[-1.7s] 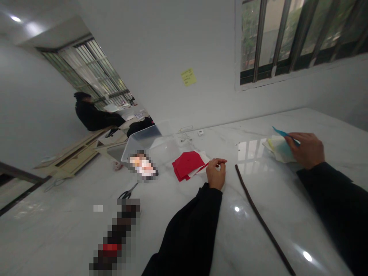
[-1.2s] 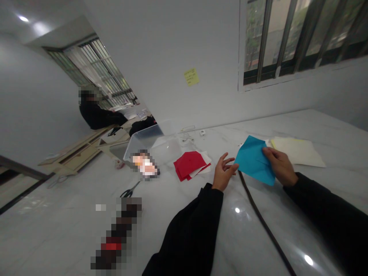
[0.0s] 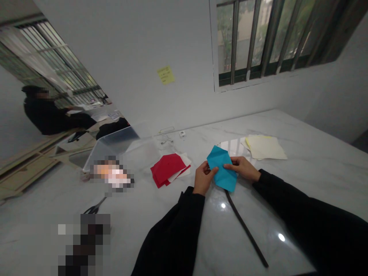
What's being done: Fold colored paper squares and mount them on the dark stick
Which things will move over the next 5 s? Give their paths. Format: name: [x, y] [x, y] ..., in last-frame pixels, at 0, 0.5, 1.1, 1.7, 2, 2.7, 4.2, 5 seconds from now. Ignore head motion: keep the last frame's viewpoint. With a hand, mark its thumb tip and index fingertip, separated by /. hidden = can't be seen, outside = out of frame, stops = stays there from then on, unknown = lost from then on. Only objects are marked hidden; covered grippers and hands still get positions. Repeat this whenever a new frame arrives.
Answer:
blue paper square: [222, 168] [222, 171] [221, 173] [222, 174] [222, 174] [223, 158] [222, 164] [223, 164]
left hand: [219, 167]/[215, 161] [220, 170]/[217, 164] [221, 171]/[218, 167] [222, 172]/[219, 168] [222, 171]/[218, 166] [223, 172]/[221, 169] [219, 169]/[216, 172] [216, 167]/[214, 164]
right hand: [225, 167]/[221, 164] [224, 169]/[220, 170] [223, 171]/[220, 172] [223, 173]/[220, 173] [223, 172]/[222, 173] [225, 162]/[225, 165] [224, 165]/[229, 172] [222, 167]/[229, 173]

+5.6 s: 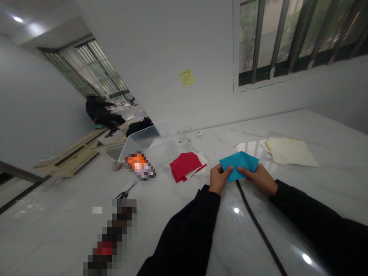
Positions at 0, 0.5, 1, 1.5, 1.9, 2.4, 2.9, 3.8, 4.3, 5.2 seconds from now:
blue paper square: [239, 165] [235, 167] [238, 166] [238, 166] [237, 166] [238, 166] [238, 167] [225, 160] [222, 160] [229, 163]
small metal pin: hidden hidden hidden hidden hidden hidden hidden hidden [237, 150] [248, 157]
left hand: [233, 167]/[231, 163] [233, 167]/[231, 164] [236, 168]/[235, 166] [236, 169]/[234, 166] [236, 168]/[234, 166] [237, 170]/[236, 166] [236, 169]/[236, 167] [223, 161]/[223, 161] [222, 160]/[221, 161] [227, 165]/[228, 164]
right hand: [238, 168]/[246, 175] [244, 162]/[239, 166] [242, 166]/[239, 168] [241, 167]/[238, 168] [241, 167]/[237, 166] [241, 166]/[238, 167] [241, 166]/[238, 167] [248, 153]/[248, 151] [236, 150]/[237, 149] [249, 157]/[248, 158]

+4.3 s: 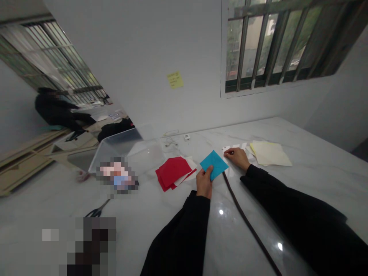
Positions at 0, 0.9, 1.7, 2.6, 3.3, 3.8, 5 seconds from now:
blue paper square: [214, 165] [220, 168] [223, 170] [224, 170] [224, 170] [225, 171] [227, 172]
small metal pin: [226, 153] [237, 160] [236, 163] [235, 165] [229, 170] [227, 172] [228, 174]
left hand: [213, 165]/[213, 165] [219, 169]/[219, 168] [223, 171]/[221, 170] [223, 171]/[221, 171] [225, 170]/[223, 170] [227, 172]/[225, 172] [228, 173]/[227, 173]
right hand: [225, 153]/[225, 153] [238, 160]/[237, 161] [238, 165]/[235, 164] [237, 165]/[235, 163] [231, 171]/[229, 171] stops

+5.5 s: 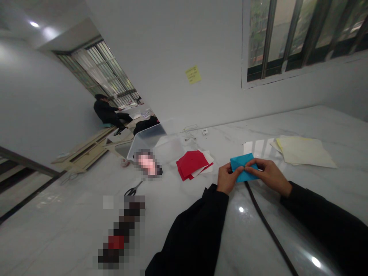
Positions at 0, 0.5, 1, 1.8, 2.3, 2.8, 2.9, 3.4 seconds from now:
blue paper square: [244, 167] [245, 167] [246, 168] [259, 152] [256, 160] [253, 167] stops
long dark stick: [266, 223] [266, 223] [266, 223] [262, 220] [225, 190] [223, 197] [223, 199] [222, 201]
left hand: [245, 167]/[243, 165] [245, 167]/[243, 166] [246, 168]/[244, 166] [248, 175]/[242, 160] [237, 160]/[236, 155] [245, 170]/[242, 163] [246, 171]/[243, 166] [244, 170]/[245, 168]
right hand: [245, 168]/[246, 169] [246, 167]/[249, 151] [246, 168]/[245, 166] [258, 152]/[256, 152] [256, 162]/[254, 160] [254, 164]/[253, 163] stops

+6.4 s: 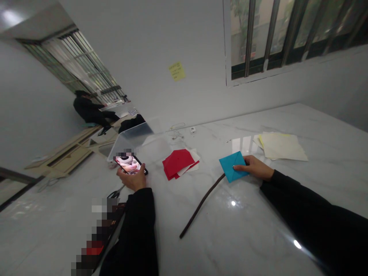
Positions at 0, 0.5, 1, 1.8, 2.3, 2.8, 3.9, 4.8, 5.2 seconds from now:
blue paper square: [234, 166] [234, 166] [235, 166] [239, 154] [227, 149] [229, 153] [227, 150] [225, 150] [230, 154]
long dark stick: [202, 202] [201, 202] [202, 201] [228, 209] [224, 202] [227, 207] [226, 203] [226, 202] [225, 206]
small metal pin: [233, 167] [233, 168] [234, 167] [240, 154] [227, 150] [229, 152] [227, 150] [226, 152] [231, 153]
left hand: [144, 164]/[122, 168] [144, 164]/[119, 166] [150, 158]/[135, 154] [234, 172]/[237, 170] [226, 165]/[227, 162] [227, 168]/[226, 164] [226, 166]/[225, 162] [225, 165]/[223, 161] [229, 170]/[228, 166]
right hand: [234, 168]/[232, 168] [234, 168]/[232, 168] [234, 167]/[233, 168] [243, 154]/[240, 152] [245, 147]/[241, 148] [240, 153]/[239, 154] [242, 150]/[244, 160] [234, 160]/[239, 174] [240, 153]/[239, 150]

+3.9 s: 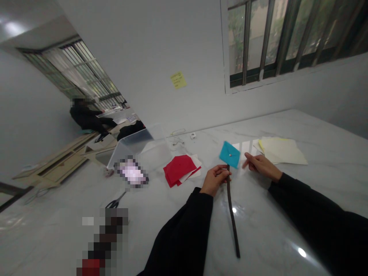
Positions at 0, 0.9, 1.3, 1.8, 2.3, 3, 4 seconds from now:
right hand: [244, 155]/[246, 165] [238, 165]/[243, 179] [243, 158]/[241, 155] [243, 159]/[244, 167] [243, 158]/[242, 156] [243, 158]/[249, 169] [235, 172]/[236, 178]

